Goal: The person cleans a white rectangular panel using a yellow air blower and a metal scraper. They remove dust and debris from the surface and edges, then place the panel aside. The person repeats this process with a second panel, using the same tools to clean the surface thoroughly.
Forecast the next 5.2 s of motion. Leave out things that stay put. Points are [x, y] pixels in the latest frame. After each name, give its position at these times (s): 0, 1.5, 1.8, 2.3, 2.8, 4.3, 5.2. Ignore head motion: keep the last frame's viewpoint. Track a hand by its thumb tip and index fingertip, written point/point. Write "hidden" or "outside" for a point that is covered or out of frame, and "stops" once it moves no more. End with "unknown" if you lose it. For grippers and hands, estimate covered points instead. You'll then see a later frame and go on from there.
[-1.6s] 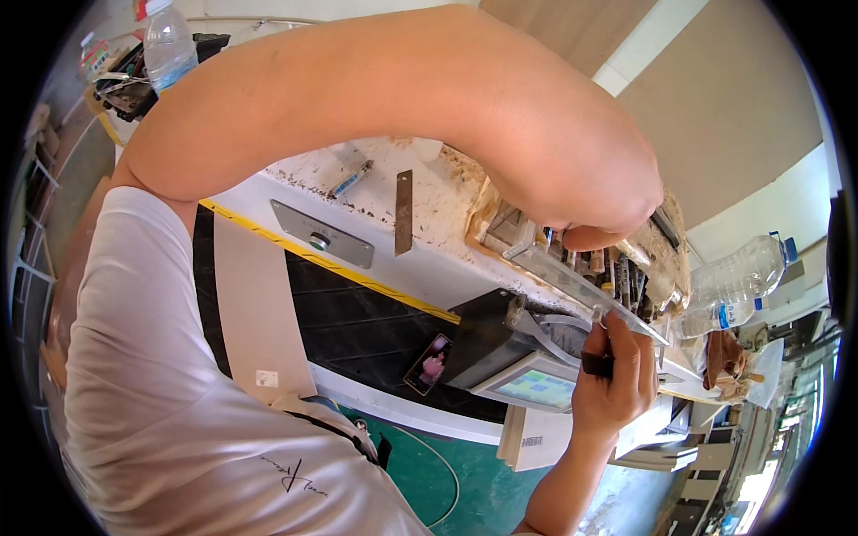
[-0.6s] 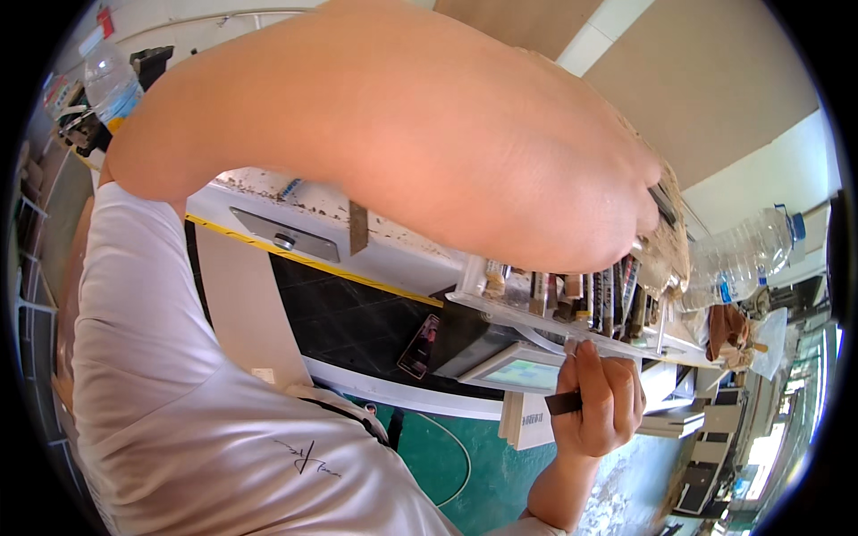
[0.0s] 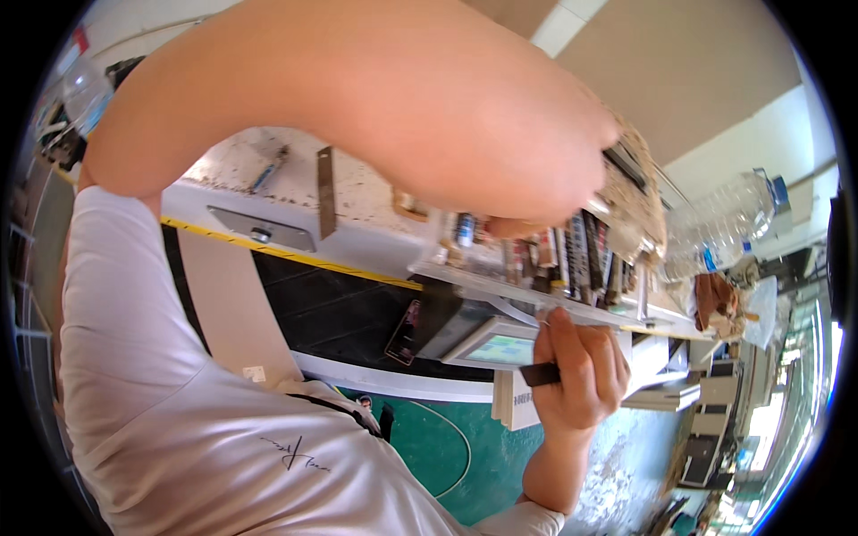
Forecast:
clear plastic drawer of wax sticks: [536, 261] [543, 252] [560, 262] [560, 262] [560, 262] [546, 253] [542, 251]
flat metal scraper blade: [540, 374] [516, 368] [602, 392] [606, 425] [530, 473] [650, 312] [655, 297]
black-wrapped wax filler stick: hidden hidden [687, 277] [620, 331] [516, 418] [611, 292] [607, 288]
left hand: [497, 226]/[489, 199] [625, 265]/[627, 259] [700, 202]/[698, 209] [617, 278]/[642, 249] [489, 428]/[534, 412] [474, 309]/[491, 278] [473, 307]/[484, 278]
right hand: [551, 319]/[557, 310] [519, 335]/[548, 297] [579, 337]/[624, 325] [580, 371]/[629, 361] [501, 417]/[537, 425] [634, 293]/[620, 263] [636, 274]/[639, 260]

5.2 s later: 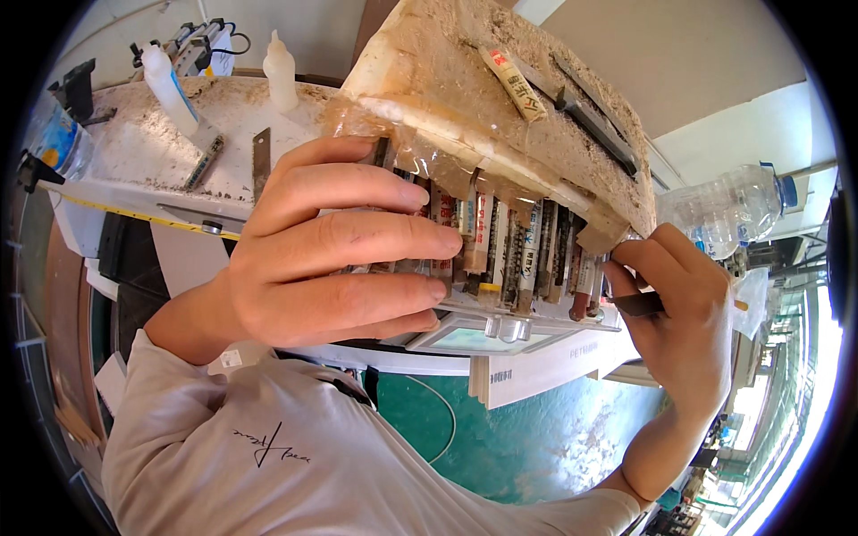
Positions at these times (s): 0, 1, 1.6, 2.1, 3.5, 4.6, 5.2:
clear plastic drawer of wax sticks: [496, 255] [477, 250] [490, 238] [500, 225] [479, 189] hidden hidden
flat metal scraper blade: [638, 304] [623, 348] hidden hidden [435, 411] [443, 407] hidden
left hand: [419, 311]/[424, 286] [420, 294]/[435, 81] [429, 225]/[472, 77] [449, 178]/[475, 118] [351, 144]/[400, 124] [530, 233]/[535, 231] [498, 295]/[530, 294]
right hand: [619, 274]/[623, 260] [544, 340]/[640, 218] [581, 256]/[638, 177] [585, 237]/[622, 185] [421, 354]/[418, 338] [435, 414]/[431, 394] [521, 369]/[534, 358]

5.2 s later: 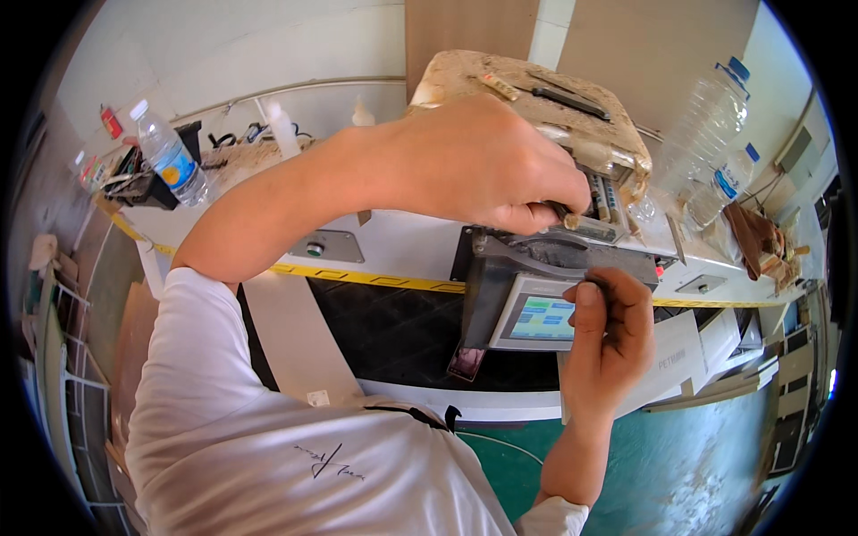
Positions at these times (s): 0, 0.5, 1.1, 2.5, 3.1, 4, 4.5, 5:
flat metal scraper blade: hidden hidden hidden [424, 402] [412, 398] [389, 389] [471, 234] [476, 259]
dark wax filler stick with tan tip: [564, 216] [402, 322] [383, 421] [322, 379] [322, 378] [321, 358] [321, 233] hidden
white rectangular panel with label: [295, 335] [295, 335] [295, 335] [307, 358] [308, 355] [298, 343] stops
left hand: [535, 210]/[557, 204] [376, 334]/[380, 322] [363, 422]/[372, 418] [327, 378]/[322, 372] [328, 378]/[322, 372] [328, 359]/[325, 347] [351, 242]/[349, 213] [533, 184]/[540, 176]
right hand: [581, 288]/[588, 275] [426, 323]/[430, 313] [392, 427]/[400, 421] [384, 395]/[386, 392] [389, 393]/[392, 393] [385, 396]/[380, 391] [412, 232]/[405, 226] [454, 314]/[451, 321]

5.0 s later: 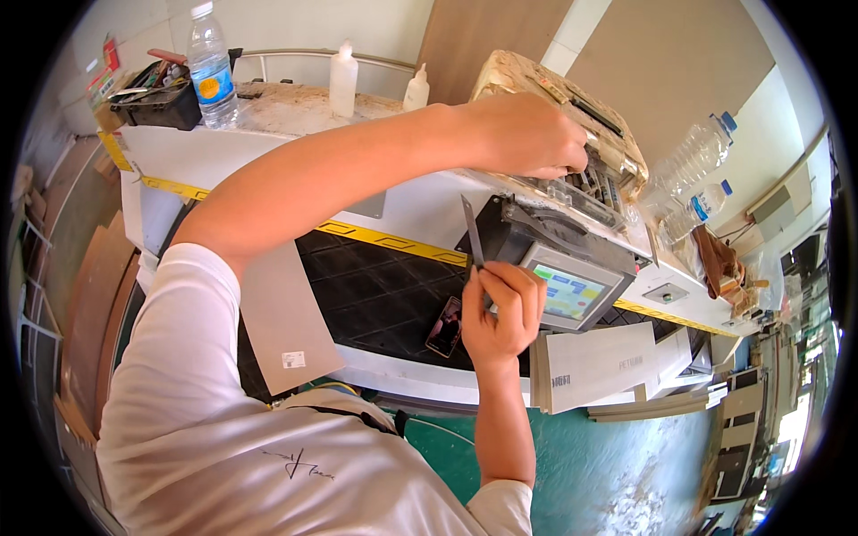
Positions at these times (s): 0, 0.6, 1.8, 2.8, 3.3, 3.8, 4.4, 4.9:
clear plastic drawer of dark wax sticks: [574, 190] [554, 173] [544, 162] stops
flat metal scraper blade: [473, 237] [501, 219] [491, 139] [458, 115] [458, 115] [458, 115] hidden hidden
white rectangular panel with label: [279, 306] [279, 306] [279, 306] [279, 306] [272, 292] [267, 334] [273, 329] [222, 331]
yellow air blower gun: [250, 409] [250, 409] [250, 409] [396, 437] [454, 477] [393, 393] [432, 423] [417, 452]
left hand: [558, 170]/[563, 166] [555, 123]/[566, 114] [266, 341]/[262, 336] [334, 407]/[326, 378] [351, 344]/[319, 312] [323, 422]/[318, 385] [297, 384]/[294, 340] [194, 351]/[184, 346]
right hand: [476, 270]/[483, 271] [538, 222]/[539, 223] [459, 175]/[453, 156] [409, 454]/[396, 458] [457, 484]/[448, 478] [394, 401]/[389, 403] [433, 439]/[423, 434] [427, 458]/[420, 458]

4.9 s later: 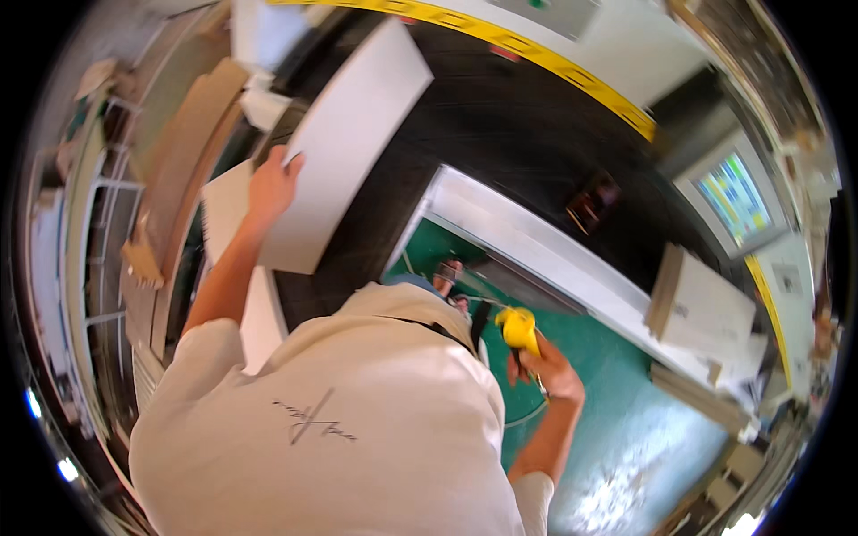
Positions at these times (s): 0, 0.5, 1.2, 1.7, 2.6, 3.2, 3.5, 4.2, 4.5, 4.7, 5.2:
white rectangular panel with label: [342, 141] [330, 179] [338, 206] [405, 191] [703, 395] [746, 404] [754, 380] [745, 367] stops
white rectangular panel with printed film: [228, 221] [228, 221] [228, 221] [228, 221] [228, 221] [228, 221] [228, 221] [228, 221] [228, 221] [246, 267] [253, 263]
yellow air blower gun: [519, 331] [520, 345] [511, 354] [522, 378] [617, 431] [710, 440] [728, 402] [611, 429] [619, 379] [581, 332] [366, 300]
left hand: [302, 157]/[291, 152] [287, 184]/[307, 204] [340, 260]/[364, 289] [362, 227]/[374, 268] [707, 334]/[684, 322] [717, 379]/[707, 382] [696, 351]/[690, 353] [590, 354]/[580, 347] [307, 268]/[299, 262] [247, 271]/[227, 274] [253, 244]/[228, 238]
right hand: [536, 341]/[525, 338] [532, 358]/[520, 351] [514, 380]/[506, 350] [501, 376]/[502, 359] [616, 401]/[616, 398] [704, 424]/[701, 420] [722, 389]/[719, 386] [589, 434]/[586, 435] [614, 385]/[600, 376] [602, 329]/[576, 319] [402, 291]/[408, 296]

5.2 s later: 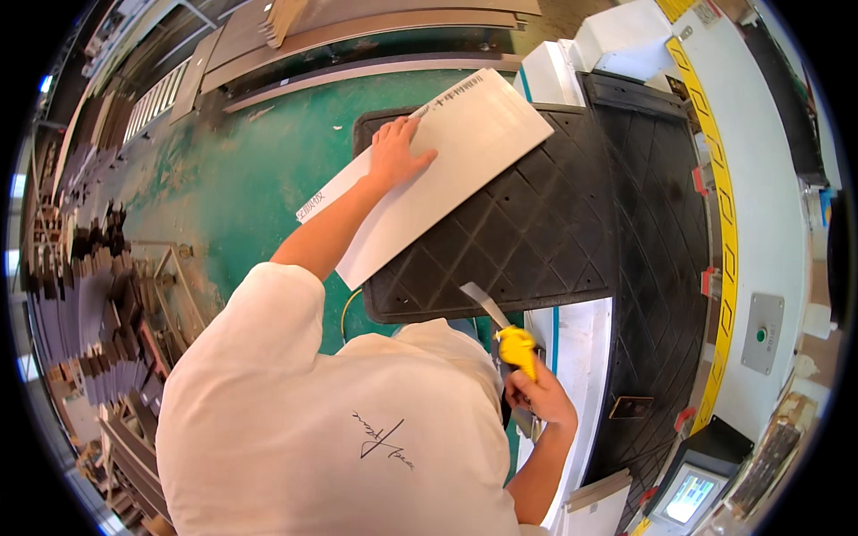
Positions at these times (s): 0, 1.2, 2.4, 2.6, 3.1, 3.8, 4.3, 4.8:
white rectangular panel with printed film: [422, 172] [562, 281] [620, 308] [625, 309] [653, 329] [666, 289] [658, 290] [654, 314]
yellow air blower gun: [517, 351] [541, 406] [566, 420] [575, 425] [537, 417] [651, 348] [627, 353] [568, 446]
left hand: [432, 153]/[417, 119] [521, 221]/[496, 208] [518, 275]/[538, 259] [530, 326]/[560, 309] [542, 316]/[593, 300] [558, 246]/[589, 219] [558, 242]/[589, 217] [559, 263]/[592, 236]
right hand: [528, 358]/[520, 360] [548, 414]/[541, 413] [547, 433]/[544, 426] [561, 432]/[559, 426] [530, 429]/[523, 426] [637, 346]/[632, 346] [605, 362]/[601, 364] [545, 446]/[543, 446]

